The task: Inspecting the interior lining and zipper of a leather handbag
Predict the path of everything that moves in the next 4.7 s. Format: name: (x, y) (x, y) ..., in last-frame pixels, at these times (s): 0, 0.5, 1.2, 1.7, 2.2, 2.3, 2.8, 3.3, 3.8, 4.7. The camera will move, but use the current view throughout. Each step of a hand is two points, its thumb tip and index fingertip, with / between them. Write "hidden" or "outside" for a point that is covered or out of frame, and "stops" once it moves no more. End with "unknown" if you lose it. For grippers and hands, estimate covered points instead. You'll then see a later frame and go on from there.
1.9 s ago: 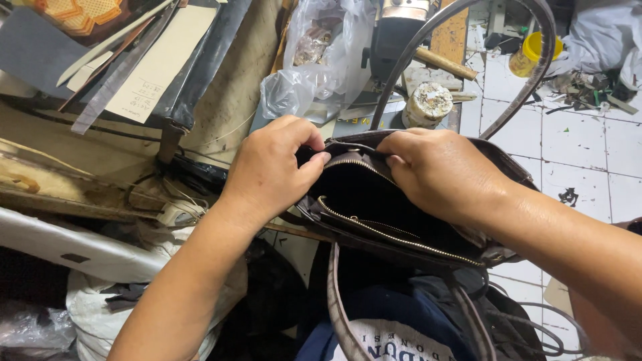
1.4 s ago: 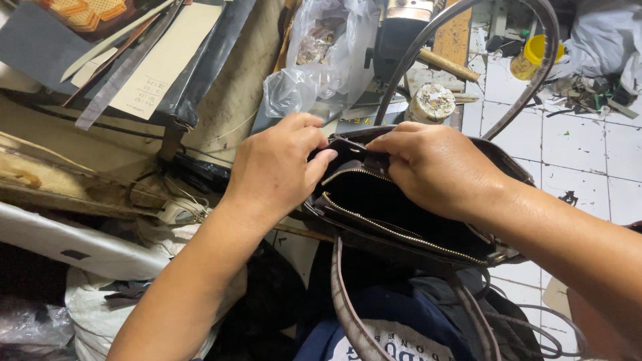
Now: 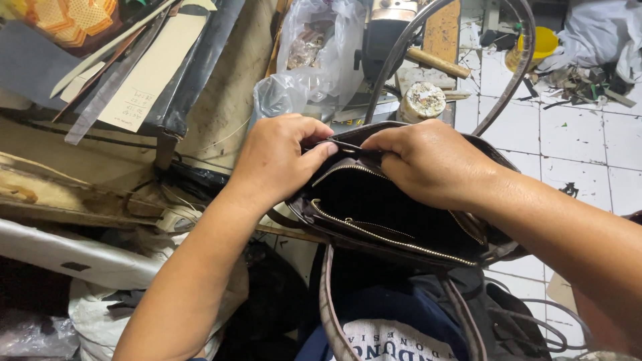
dark brown leather handbag: (401, 207) (402, 207) (401, 207) (400, 206) (402, 206) (402, 207) (402, 207) (402, 206) (402, 205) (375, 221)
left hand: (332, 148)/(333, 139) (329, 148)/(331, 144) (328, 150)/(327, 151) (334, 152)/(332, 149) (333, 157)/(329, 152) (330, 160)/(328, 143) (332, 153)/(327, 147) (336, 149)/(333, 141) (339, 152)/(333, 148) (293, 180)/(292, 157)
right hand: (392, 157)/(361, 150) (390, 154)/(361, 150) (386, 154)/(367, 154) (375, 153)/(377, 164) (373, 157)/(376, 166) (374, 156)/(377, 165) (374, 156)/(381, 165) (372, 151)/(381, 162) (376, 150)/(378, 164) (495, 204)/(505, 226)

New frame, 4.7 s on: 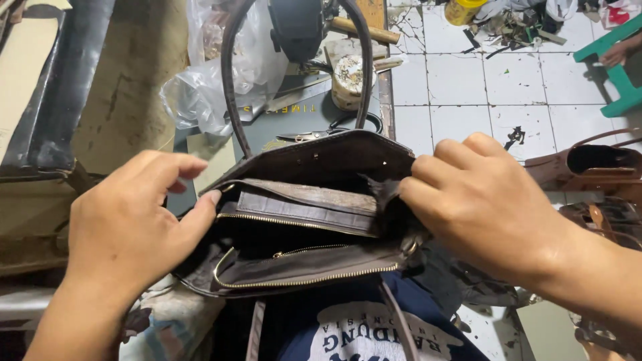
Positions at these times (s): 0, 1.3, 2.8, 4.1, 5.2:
dark brown leather handbag: (306, 223) (318, 223) (324, 224) stops
left hand: (208, 196)/(200, 171) (334, 198)/(379, 168) (401, 166)/(385, 160) (403, 159)/(386, 157) (406, 158)/(387, 155)
right hand: (422, 183)/(434, 204) (422, 194)/(424, 192) (432, 179)/(437, 185) (440, 170)/(448, 182) (419, 174)/(430, 142)

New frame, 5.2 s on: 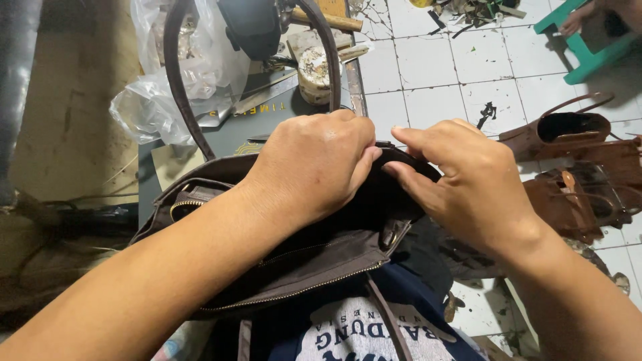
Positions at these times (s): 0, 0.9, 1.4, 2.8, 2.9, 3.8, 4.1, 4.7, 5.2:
left hand: (374, 152)/(355, 150) (375, 154)/(356, 151) (370, 176)/(358, 158) (347, 155)/(332, 156) (351, 155)/(332, 160) (324, 167)/(314, 166) (326, 163)/(314, 165) (327, 166)/(312, 170) (331, 169)/(317, 169)
right hand: (389, 166)/(396, 133) (385, 158)/(385, 143) (383, 156)/(385, 152) (373, 158)/(371, 149) (373, 155)/(372, 148) (374, 154)/(372, 150) (369, 159)/(357, 143) (367, 163)/(361, 154) (368, 162)/(361, 154)

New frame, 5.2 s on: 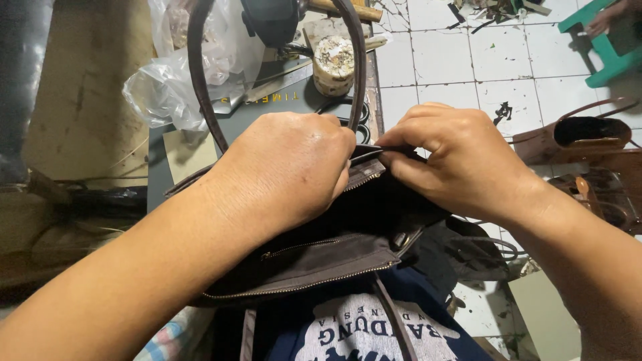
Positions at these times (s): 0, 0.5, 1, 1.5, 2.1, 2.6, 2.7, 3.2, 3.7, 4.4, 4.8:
dark brown leather handbag: (309, 225) (301, 225) (295, 220) (297, 219) (296, 224) (284, 237) (288, 236) stops
left hand: (344, 161)/(330, 160) (257, 151)/(281, 137) (185, 218)/(179, 169) (181, 196)/(188, 165) (178, 215)/(180, 191) (177, 224)/(166, 193) (176, 225)/(165, 195) (162, 210)/(180, 200) (187, 198)/(194, 192) (166, 213)/(180, 205) (163, 215)/(185, 203)
right hand: (384, 156)/(377, 147) (390, 157)/(384, 143) (392, 154)/(381, 137) (395, 152)/(390, 140) (401, 158)/(392, 139) (272, 196)/(264, 181) (249, 200)/(251, 191) (216, 200)/(234, 199) (219, 204)/(223, 202) (211, 221)/(203, 206) (197, 213)/(204, 217)

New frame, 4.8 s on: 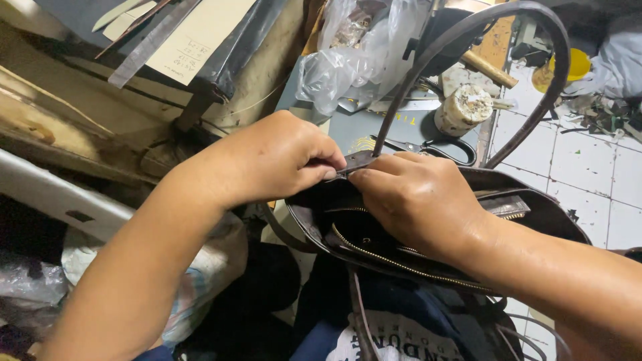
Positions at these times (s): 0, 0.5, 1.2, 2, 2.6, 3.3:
left hand: (327, 173)/(342, 170) (331, 177)/(337, 172) (335, 168)/(344, 159) (339, 169)/(347, 162) (339, 172)/(347, 152) (335, 165)/(339, 152)

